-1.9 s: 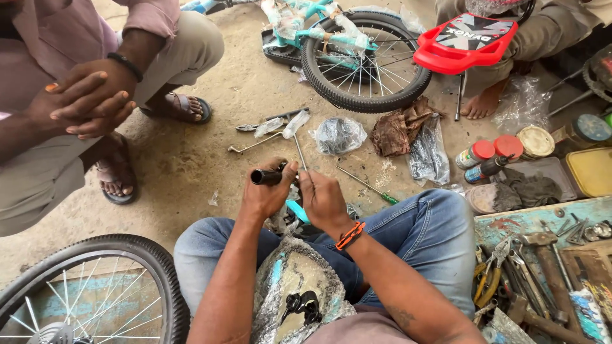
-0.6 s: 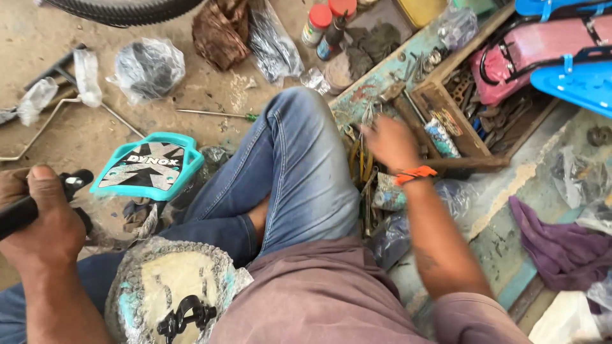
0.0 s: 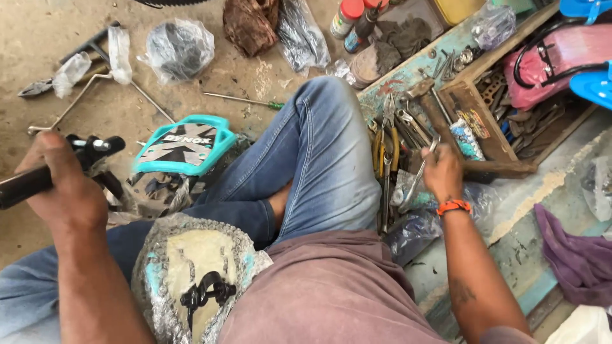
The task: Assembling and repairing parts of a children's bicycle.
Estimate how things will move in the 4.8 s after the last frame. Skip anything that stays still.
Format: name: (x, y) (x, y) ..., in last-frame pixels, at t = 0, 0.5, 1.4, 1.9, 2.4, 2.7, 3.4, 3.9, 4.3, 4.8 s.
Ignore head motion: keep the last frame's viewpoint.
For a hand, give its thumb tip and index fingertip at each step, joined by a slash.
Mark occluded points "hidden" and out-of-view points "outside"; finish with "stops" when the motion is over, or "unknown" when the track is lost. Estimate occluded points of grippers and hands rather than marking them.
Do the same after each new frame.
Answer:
black seat post with teal carrier attached: (65, 168) (54, 186) (63, 193) (79, 180) (76, 144) (76, 138) (80, 142) (89, 151) (93, 143) (87, 150)
long bent socket wrench: hidden hidden hidden (420, 147) (184, 138) (161, 78) (167, 123) (172, 136) (165, 123) (116, 45)
chrome bent socket wrench: (418, 177) (402, 170) stops
left hand: (50, 147)/(74, 173) (57, 161)/(72, 155) (41, 167)/(80, 167) (61, 151)/(93, 152) (84, 115)/(102, 130) (86, 109)/(103, 124) (79, 115)/(99, 132) (87, 118)/(100, 125) (92, 120)/(108, 134) (84, 122)/(107, 133)
right hand: (421, 152)/(435, 152) (399, 204)/(402, 204) (395, 204)/(396, 215) (426, 160)/(422, 157) (169, 146)/(158, 133) (126, 141)/(134, 128) (143, 135)/(143, 127) (158, 145)/(153, 141) (151, 137)/(139, 131) (122, 138)/(113, 126)

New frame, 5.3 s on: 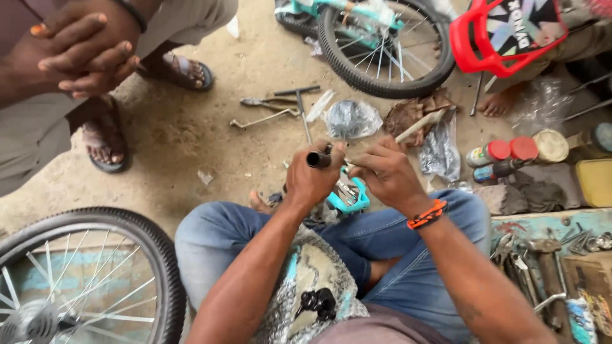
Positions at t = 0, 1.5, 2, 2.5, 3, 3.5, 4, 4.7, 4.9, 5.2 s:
black seat post with teal carrier attached: (322, 159) (319, 170) (319, 169) (315, 169) (321, 170) (333, 177) (331, 183) (335, 181) (339, 183) (332, 178)
long bent socket wrench: (397, 140) (356, 184) (362, 183) (369, 181) (405, 122) (411, 136) (411, 140) (407, 152) (409, 135) (385, 183)
left hand: (342, 144)/(330, 159) (342, 154)/(331, 158) (342, 152)/(330, 166) (339, 155)/(331, 167) (345, 155)/(333, 167) (358, 185)/(339, 172) (347, 192)/(344, 172) (352, 191)/(345, 172) stops
right hand: (356, 172)/(349, 161) (349, 179)/(349, 170) (353, 177)/(351, 174) (346, 177)/(346, 178) (362, 172)/(358, 159) (363, 181)/(361, 171) (374, 184)/(371, 171) (367, 184)/(367, 175) (366, 187)/(365, 174) (364, 189)/(363, 182)

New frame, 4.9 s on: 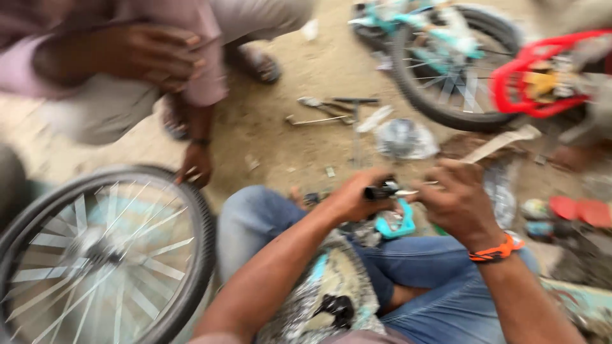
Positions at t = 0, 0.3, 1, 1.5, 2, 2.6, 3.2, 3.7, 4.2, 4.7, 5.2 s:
black seat post with teal carrier attached: (382, 191) (377, 185) (382, 185) (390, 189) (377, 182) (375, 180) (376, 186) (379, 186) (379, 184) (381, 189) (380, 191)
long bent socket wrench: (469, 160) (430, 202) (467, 150) (480, 148) (475, 169) (439, 192) (452, 186) (444, 190) (451, 182) (453, 187) (457, 183)
left hand: (394, 207)/(391, 185) (395, 203)/(387, 184) (400, 206)/(390, 181) (406, 215)/(398, 184) (394, 201)/(379, 177) (397, 199)/(381, 178) (393, 200)/(394, 180) (399, 203)/(397, 181) (403, 202)/(400, 179) (400, 207)/(398, 190) (401, 207)/(393, 191)
right hand: (410, 201)/(411, 189) (407, 203)/(407, 196) (416, 187)/(411, 178) (423, 183)/(423, 171) (417, 201)/(428, 195) (413, 197)/(418, 191) (413, 200)/(416, 197) (410, 200)/(411, 193) (414, 201)/(417, 192) (419, 205)/(420, 196) (410, 201)/(414, 199)

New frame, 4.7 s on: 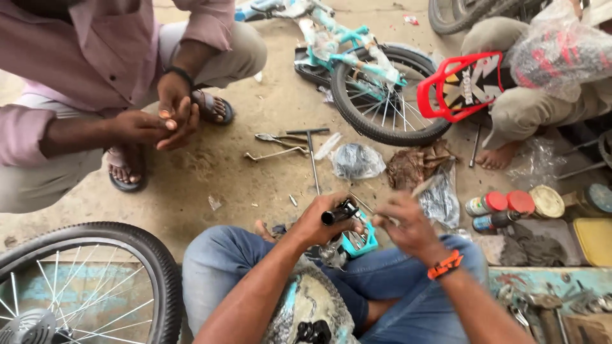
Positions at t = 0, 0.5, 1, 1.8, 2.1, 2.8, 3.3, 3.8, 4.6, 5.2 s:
long bent socket wrench: (402, 201) (404, 196) (416, 188) (403, 186) (404, 198) (416, 182) (417, 186) (408, 206) (413, 185) (412, 193)
right hand: (375, 222)/(375, 213) (368, 219)/(371, 216) (376, 209)/(377, 204) (369, 211)/(371, 202) (371, 216)/(373, 210) (387, 218)/(378, 207) (377, 217)/(377, 209) (377, 224)/(378, 215) (369, 217)/(371, 208) (372, 224)/(367, 215)

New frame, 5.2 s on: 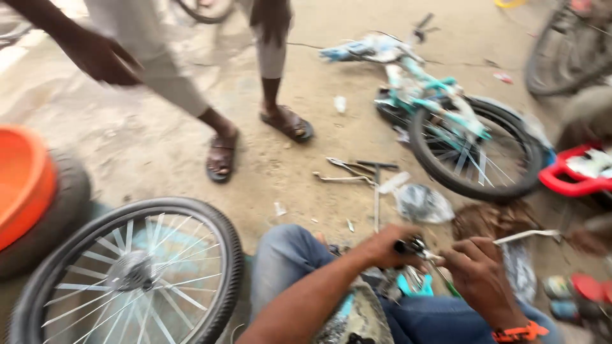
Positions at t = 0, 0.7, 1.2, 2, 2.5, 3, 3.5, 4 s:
black seat post with teal carrier attached: (411, 246) (409, 246) (411, 243) (399, 236) (395, 237) (382, 229) (346, 173) (342, 176)
long bent socket wrench: (497, 242) (489, 252) (449, 268) (476, 224) (476, 228) (485, 259) outside hidden
left hand: (424, 269)/(421, 250) (423, 273)/(417, 252) (426, 267)/(417, 245) (417, 259)/(408, 239) (411, 253)/(404, 238) (403, 242)/(398, 231) (344, 161)/(355, 167) (348, 164)/(353, 168)
right hand: (444, 264)/(441, 253) (443, 263)/(446, 255) (436, 258)/(429, 252) (431, 246)/(431, 240) (428, 247)/(428, 240) (445, 268)/(439, 265) (467, 340)/(478, 335) (376, 303)/(375, 295)

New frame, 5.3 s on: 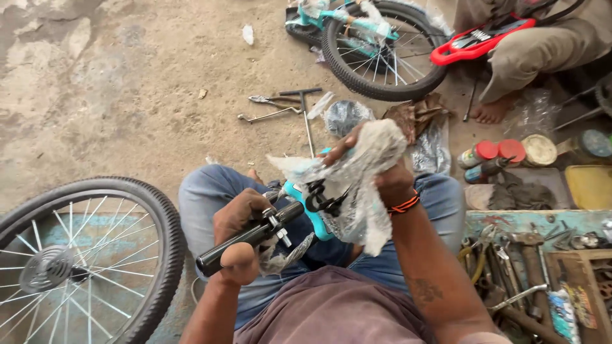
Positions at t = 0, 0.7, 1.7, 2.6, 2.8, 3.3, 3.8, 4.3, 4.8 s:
black seat post with teal carrier attached: (253, 236) (257, 250) (253, 259) (242, 240) (245, 229) (314, 137) (332, 128) (328, 127) (291, 125)
bubble-wrapped bicycle saddle: (349, 182) (339, 188) (309, 206) (304, 172) (298, 167) (350, 122) (352, 130) (365, 119) (329, 127)
left hand: (232, 257)/(269, 213) (284, 228)/(274, 225) (278, 237)/(269, 220) (262, 219)/(257, 190) (263, 208)/(267, 187) (335, 130)/(326, 124) (347, 129)/(332, 127) (348, 127)/(331, 121) (306, 125)/(298, 131)
right hand: (376, 181)/(353, 139) (358, 206)/(348, 136) (328, 234)/(304, 185) (334, 178)/(331, 156) (433, 116)/(366, 112) (357, 144)/(329, 141) (352, 163)/(352, 148) (343, 154)/(350, 145) (403, 187)/(409, 174)

